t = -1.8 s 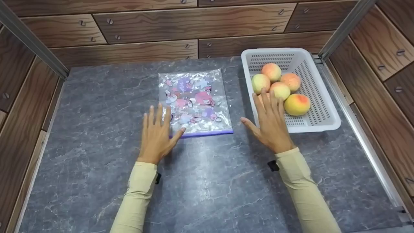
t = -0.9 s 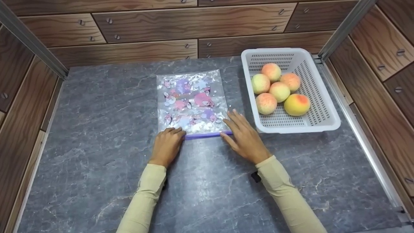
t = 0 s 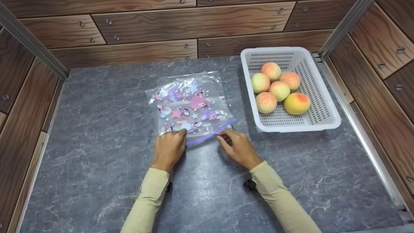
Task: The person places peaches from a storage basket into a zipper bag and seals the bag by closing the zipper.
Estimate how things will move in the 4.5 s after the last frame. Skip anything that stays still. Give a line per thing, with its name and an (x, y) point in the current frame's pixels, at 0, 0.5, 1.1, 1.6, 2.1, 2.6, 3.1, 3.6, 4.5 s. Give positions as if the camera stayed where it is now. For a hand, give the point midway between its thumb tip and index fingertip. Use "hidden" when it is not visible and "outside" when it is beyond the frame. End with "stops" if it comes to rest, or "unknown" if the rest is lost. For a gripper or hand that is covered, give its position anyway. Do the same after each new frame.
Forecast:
cartoon-printed zipper bag with purple seal: (191, 110) (186, 117) (179, 135) (179, 140) (190, 138) (191, 138) (185, 139) (182, 139) (179, 139)
left hand: (189, 139) (200, 145) (215, 142) (211, 138) (196, 135) (190, 136) (205, 133) stops
right hand: (223, 140) (222, 135) (219, 136) (220, 137) (232, 133) (234, 132) (227, 135) (252, 107) (294, 88)

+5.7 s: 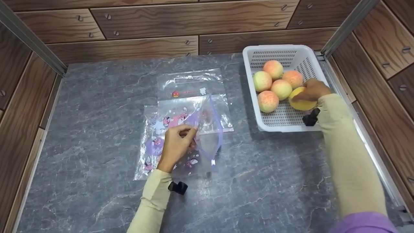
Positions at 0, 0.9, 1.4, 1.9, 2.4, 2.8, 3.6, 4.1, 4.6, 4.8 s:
cartoon-printed zipper bag with purple seal: (179, 138) (179, 138) (180, 138) (181, 138) (184, 134) stops
yellow peach with red patch: (302, 99) (246, 90) (217, 114) (212, 124) (209, 128) (208, 129) (209, 133) stops
right hand: (300, 101) (253, 88) (225, 112) (217, 124) (210, 131) (209, 131) (216, 131) (258, 86) (267, 94) (266, 99)

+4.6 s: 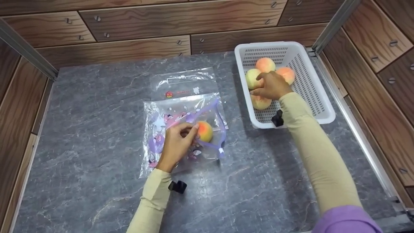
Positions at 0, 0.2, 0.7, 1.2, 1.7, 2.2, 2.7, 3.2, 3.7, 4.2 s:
pink and pale yellow peach: (261, 100) (261, 100) (260, 98) (264, 92) (259, 82) (224, 111) (218, 129) (217, 135) (213, 138) (210, 138)
right hand: (260, 91) (259, 96) (260, 101) (266, 94) (262, 86) (231, 111) (222, 129) (223, 137) (219, 139) (217, 138)

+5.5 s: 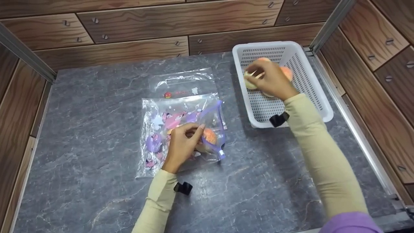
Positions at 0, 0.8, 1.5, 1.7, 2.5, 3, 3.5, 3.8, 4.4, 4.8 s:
pink and pale yellow peach: (270, 90) (271, 86) (272, 86) (273, 77) (244, 87) (222, 111) (214, 120) (212, 118) (210, 115) (209, 113)
right hand: (250, 80) (268, 85) (271, 88) (275, 81) (248, 88) (227, 112) (219, 122) (218, 120) (216, 118) (213, 117)

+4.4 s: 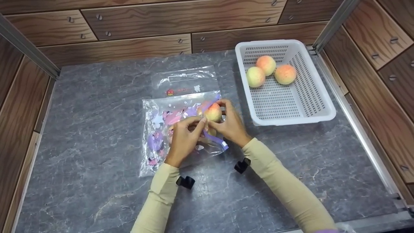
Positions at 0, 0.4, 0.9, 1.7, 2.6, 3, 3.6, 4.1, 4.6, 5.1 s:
cartoon-printed zipper bag with purple seal: (181, 131) (181, 132) (181, 131) (181, 132) (180, 133) (181, 135) (185, 130) (191, 125) (192, 110) (201, 109)
yellow peach with red patch: hidden hidden (170, 137) (170, 137) (170, 137) (170, 137) (176, 144) (182, 151) (207, 137) (219, 128)
pink and pale yellow peach: (212, 113) (211, 111) (210, 112) (206, 115) (203, 117) (203, 117) (196, 123) (188, 128) hidden hidden
left hand: (213, 124) (212, 123) (214, 123) (215, 123) (213, 122) (211, 121) (199, 113) (183, 108) (155, 90) (167, 105)
right hand: (218, 116) (215, 115) (218, 116) (214, 118) (218, 118) (217, 141) (217, 129) (214, 108) (221, 101) (237, 89)

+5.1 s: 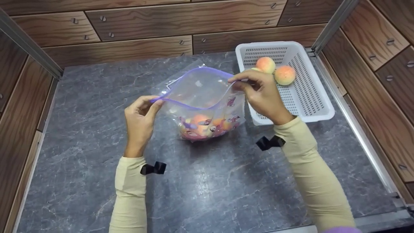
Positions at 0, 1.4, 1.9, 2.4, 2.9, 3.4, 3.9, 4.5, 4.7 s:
left hand: (169, 104) (184, 90) (260, 88) (250, 86) (245, 88) (223, 94) (200, 95) (179, 97) (174, 97)
right hand: (237, 87) (256, 85) (259, 83) (257, 85) (258, 84) (257, 83) (259, 82) stops

